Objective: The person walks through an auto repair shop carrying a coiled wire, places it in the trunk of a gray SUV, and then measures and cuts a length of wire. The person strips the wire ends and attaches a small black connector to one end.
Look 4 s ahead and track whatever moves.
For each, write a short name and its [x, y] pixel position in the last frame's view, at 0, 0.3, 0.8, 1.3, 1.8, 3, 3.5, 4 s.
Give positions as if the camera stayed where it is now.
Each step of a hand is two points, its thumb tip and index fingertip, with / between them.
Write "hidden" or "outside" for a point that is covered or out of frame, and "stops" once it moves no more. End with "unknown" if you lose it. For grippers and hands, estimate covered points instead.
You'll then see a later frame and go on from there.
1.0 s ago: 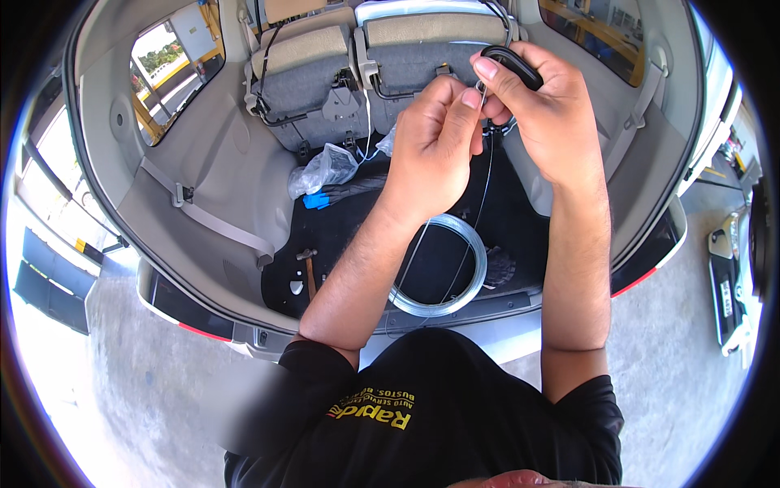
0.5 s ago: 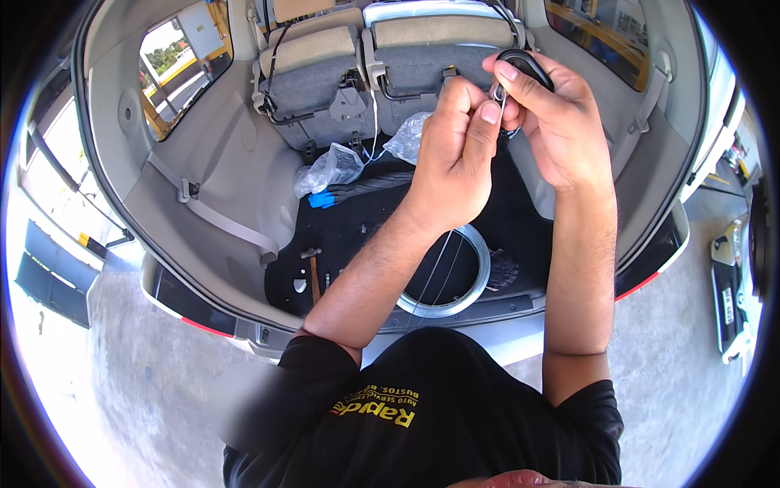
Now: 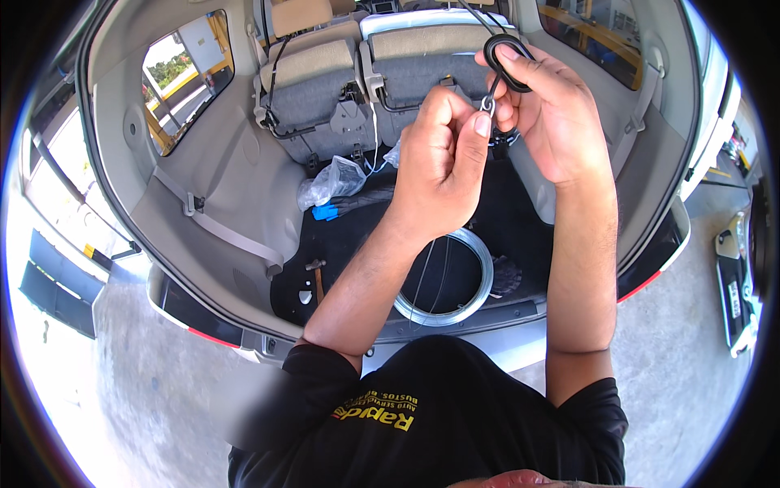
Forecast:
length of thin silver wire: [486, 110] [473, 107] [473, 110] [473, 203] [445, 147] [190, 422] outside outside
small coiled black cable: [509, 62] [504, 74] [501, 73] [507, 85] [520, 49] hidden outside outside
left hand: [483, 119]/[469, 135] [474, 117]/[456, 129] [473, 121]/[454, 129] [479, 135]/[460, 143] [424, 195]/[422, 199] [132, 383]/[138, 371] outside outside
right hand: [502, 49]/[481, 60] [468, 82]/[466, 81] [482, 74]/[463, 89] [472, 91]/[461, 95] [483, 46]/[492, 67] unknown

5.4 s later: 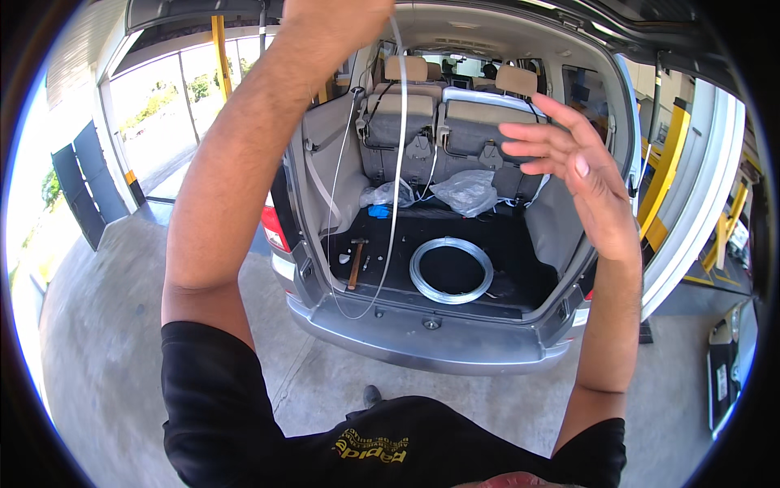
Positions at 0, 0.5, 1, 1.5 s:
length of thin silver wire: [380, 287] [629, 144] [617, 183] [585, 137]
small coiled black cable: [358, 93] [439, 91] [464, 98] [326, 113]
left hand: outside [542, 121]/[527, 93] [544, 89]/[535, 70] [460, 30]/[482, 32]
right hand: [557, 149]/[528, 103] [637, 173]/[617, 160] [614, 204]/[602, 197] [582, 202]/[571, 199]

